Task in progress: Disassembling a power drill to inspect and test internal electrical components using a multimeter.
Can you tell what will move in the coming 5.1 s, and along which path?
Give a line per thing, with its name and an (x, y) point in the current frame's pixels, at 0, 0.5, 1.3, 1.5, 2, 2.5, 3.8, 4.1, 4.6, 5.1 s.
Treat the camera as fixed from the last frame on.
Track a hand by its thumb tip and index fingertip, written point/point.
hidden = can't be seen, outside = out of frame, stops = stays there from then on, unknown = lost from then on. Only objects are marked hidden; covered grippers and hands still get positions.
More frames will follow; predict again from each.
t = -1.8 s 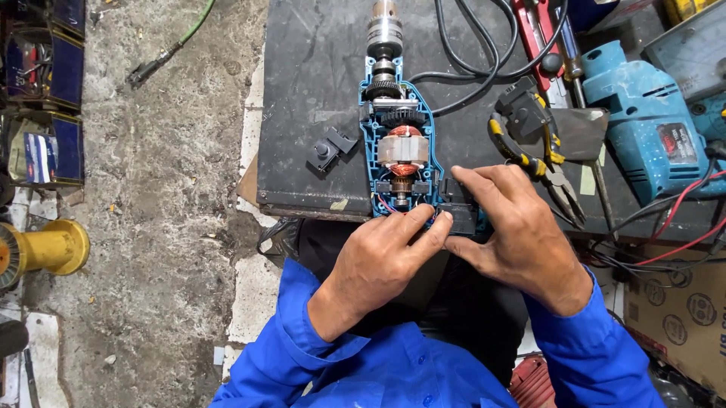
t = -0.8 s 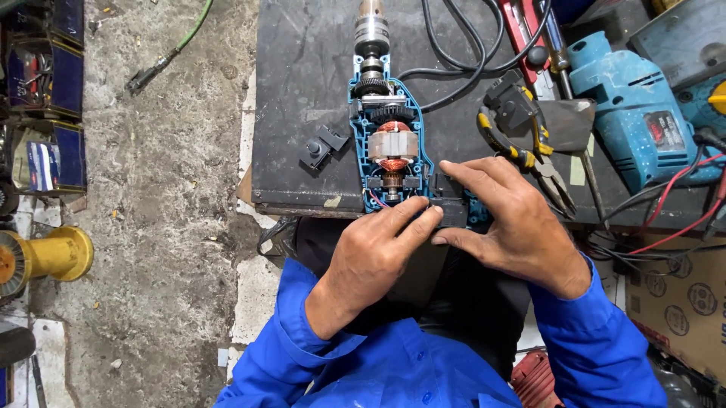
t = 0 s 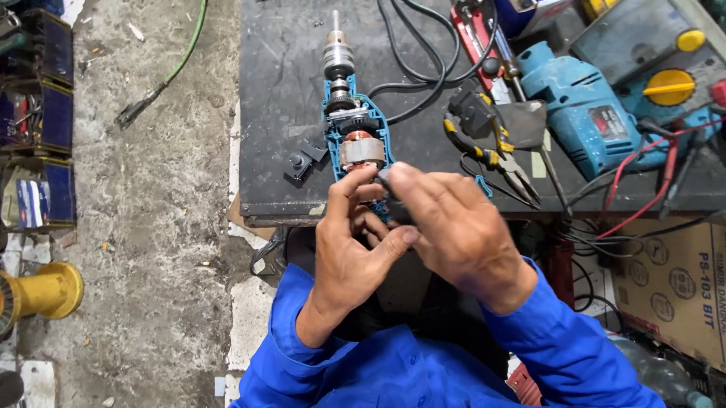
black trigger switch: (391, 195) (380, 198) (389, 195) (385, 198) (423, 245) (444, 236) (562, 305) (566, 292) (569, 300) (475, 201)
red test probe with lead: (670, 162) (670, 162) (670, 162) (670, 162) (670, 162) (639, 169) (670, 197) (667, 213) (659, 221) (631, 220)
black test probe with lead: (684, 170) (684, 170) (684, 170) (684, 170) (684, 170) (626, 185) (661, 192) (671, 197) (661, 203) (639, 237)
left hand: (414, 232)/(373, 173) (397, 227)/(365, 165) (395, 218)/(382, 171) (399, 215)/(367, 180) (450, 266)/(438, 216) (479, 256)/(477, 214) (586, 331)/(576, 289) (580, 309)/(571, 273) (578, 311)/(578, 285) (512, 223)/(516, 199)
right hand: (399, 214)/(397, 177) (631, 156)/(668, 124) (584, 217)/(617, 199) (580, 220)/(613, 202) (570, 186)/(608, 194) (647, 179)/(627, 151) (699, 186)/(690, 146) (695, 206)/(664, 163) (682, 209)/(653, 171) (702, 287)/(710, 242)

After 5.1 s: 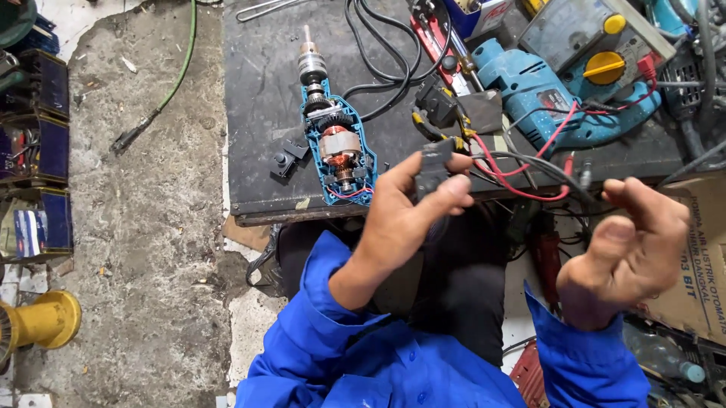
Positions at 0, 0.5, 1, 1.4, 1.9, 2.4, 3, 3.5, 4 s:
black trigger switch: (433, 169) (417, 162) (420, 171) (408, 175) (388, 180) (428, 213) (421, 211) (401, 202) (403, 185)
red test probe with lead: (566, 172) (549, 180) (532, 185) (575, 263) (614, 259) (544, 209) (484, 217) (471, 204) (469, 202)
black test probe with lead: (576, 188) (570, 180) (566, 192) (607, 241) (586, 269) (515, 208) (479, 225) (477, 217) (484, 207)
left hand: (465, 183)/(469, 165) (445, 171)/(453, 156) (448, 183)/(455, 162) (437, 182)/(442, 164) (421, 187)/(410, 142) (459, 222)/(459, 184) (458, 214)/(458, 199) (437, 199)/(435, 189) (444, 202)/(412, 138)
right hand: (623, 217)/(631, 183) (560, 205)/(583, 153) (555, 189)/(555, 184) (588, 254)/(562, 255) (635, 264)/(625, 243) (545, 219)/(563, 206) (488, 227)/(495, 215) (457, 292)/(476, 269) (474, 211)/(478, 193)

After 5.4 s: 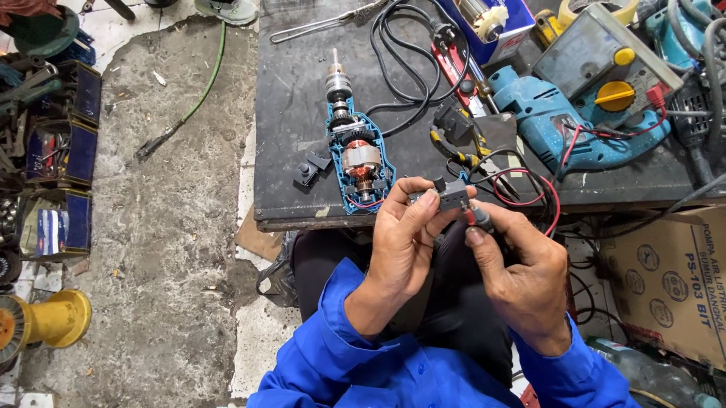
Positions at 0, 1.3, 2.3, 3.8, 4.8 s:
black trigger switch: (447, 197) (455, 194) (448, 206) (484, 196) (471, 194)
red test probe with lead: (471, 218) (482, 218) (475, 239) (499, 213) (487, 207)
black test probe with lead: (485, 222) (499, 205) (561, 238) (540, 231) (533, 227)
left hand: (434, 197)/(429, 190) (471, 219)/(451, 183) (470, 223)/(453, 192) (500, 212)/(488, 176) (445, 166)/(487, 169)
right hand: (473, 232)/(473, 203) (486, 219)/(495, 210) (572, 239)/(564, 224) (511, 229)/(517, 194) (507, 227)/(505, 192)

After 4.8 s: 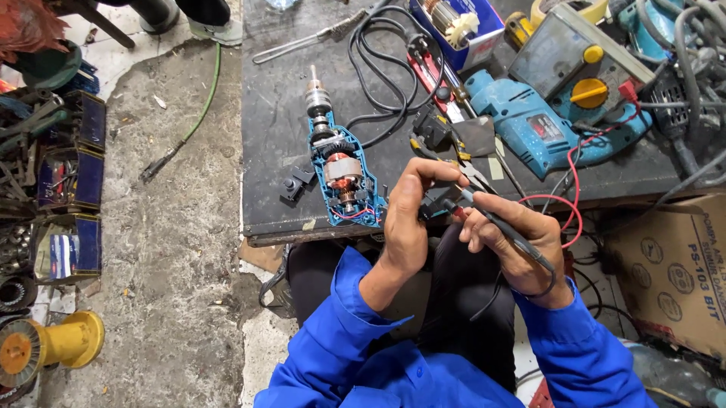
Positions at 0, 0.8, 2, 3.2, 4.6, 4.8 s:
black trigger switch: (439, 201) (427, 225) (459, 211) (453, 240) (445, 245) (446, 245)
red test probe with lead: (459, 212) (453, 230) (478, 216) (496, 225) (485, 230) (486, 231)
black test probe with lead: (505, 229) (497, 254) (519, 245) (659, 124) (635, 179) (634, 185)
analog multimeter with yellow dial: (575, 66) (575, 66) (575, 66) (577, 64) (600, 109) (593, 118)
left hand: (410, 175)/(454, 175) (384, 210)/(424, 211) (424, 190)/(470, 189) (481, 224)/(482, 219) (470, 225)/(474, 219) (473, 225)/(476, 220)
right hand: (480, 231)/(475, 196) (470, 258)/(459, 233) (491, 242)/(482, 219) (649, 71)/(667, 49) (615, 141)/(639, 129) (573, 169)/(654, 126)

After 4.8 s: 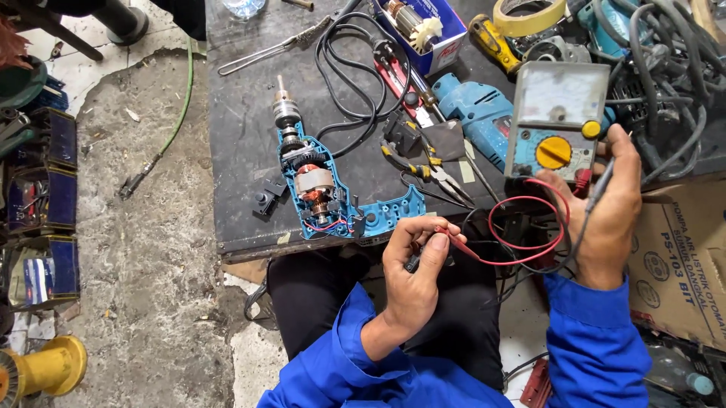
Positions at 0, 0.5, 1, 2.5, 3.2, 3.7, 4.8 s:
black trigger switch: (417, 256) (419, 259) (409, 262) (405, 255) (376, 218) (378, 220) (382, 221)
red test probe with lead: (456, 240) (457, 250) (444, 251) (444, 239) (422, 246) (417, 242) (416, 249)
black test probe with lead: (600, 185) (544, 180) (531, 183) (476, 257) (454, 267) (455, 266) (451, 271)
analog multimeter with yellow dial: (557, 120) (476, 115) (451, 117) stops
left hand: (442, 235)/(446, 229) (446, 240)/(449, 236) (434, 241)/(437, 236) (433, 241)/(434, 221) (331, 202)/(381, 190) (336, 200)/(385, 192) (344, 195)/(396, 193)
right hand: (541, 171)/(615, 127) (501, 168)/(533, 129) (499, 167)/(518, 135) (445, 256)/(456, 230) (437, 263)/(434, 249) (435, 260)/(435, 248) (433, 266)/(432, 254)

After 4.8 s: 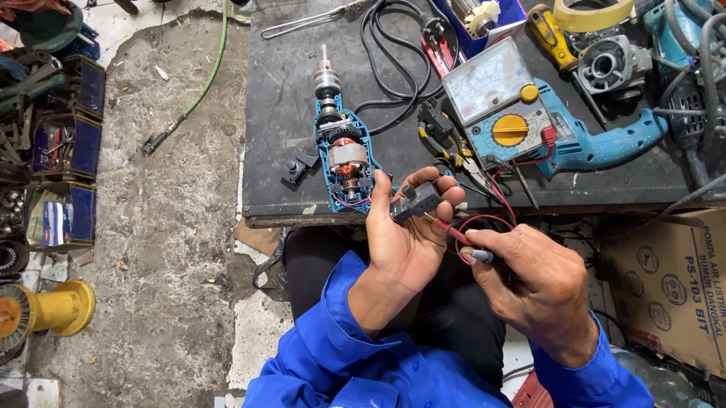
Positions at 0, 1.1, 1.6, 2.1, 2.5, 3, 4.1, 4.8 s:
black trigger switch: (415, 202) (413, 208) (415, 202) (410, 210) (413, 220) (430, 221) (437, 230) (410, 201)
red test probe with lead: (453, 231) (452, 230) (451, 227) (446, 233) (463, 250) (465, 248) (456, 243) (437, 215)
black test probe with lead: (487, 257) (485, 251) (482, 250) (478, 250) (489, 234) (479, 231) (472, 235) (471, 236)
left hand: (380, 171)/(433, 175) (359, 183)/(431, 180) (387, 176)/(437, 176) (384, 183)/(437, 191) (394, 189)/(439, 216) (418, 199)/(461, 215) (405, 224)/(460, 224) (369, 171)/(429, 185)
right hand: (468, 250)/(470, 238) (464, 241)/(459, 230) (457, 241)/(457, 227) (453, 247)/(458, 225) (490, 242)/(494, 210) (483, 236)/(483, 222) (473, 240)/(479, 226) (450, 239)/(451, 218)

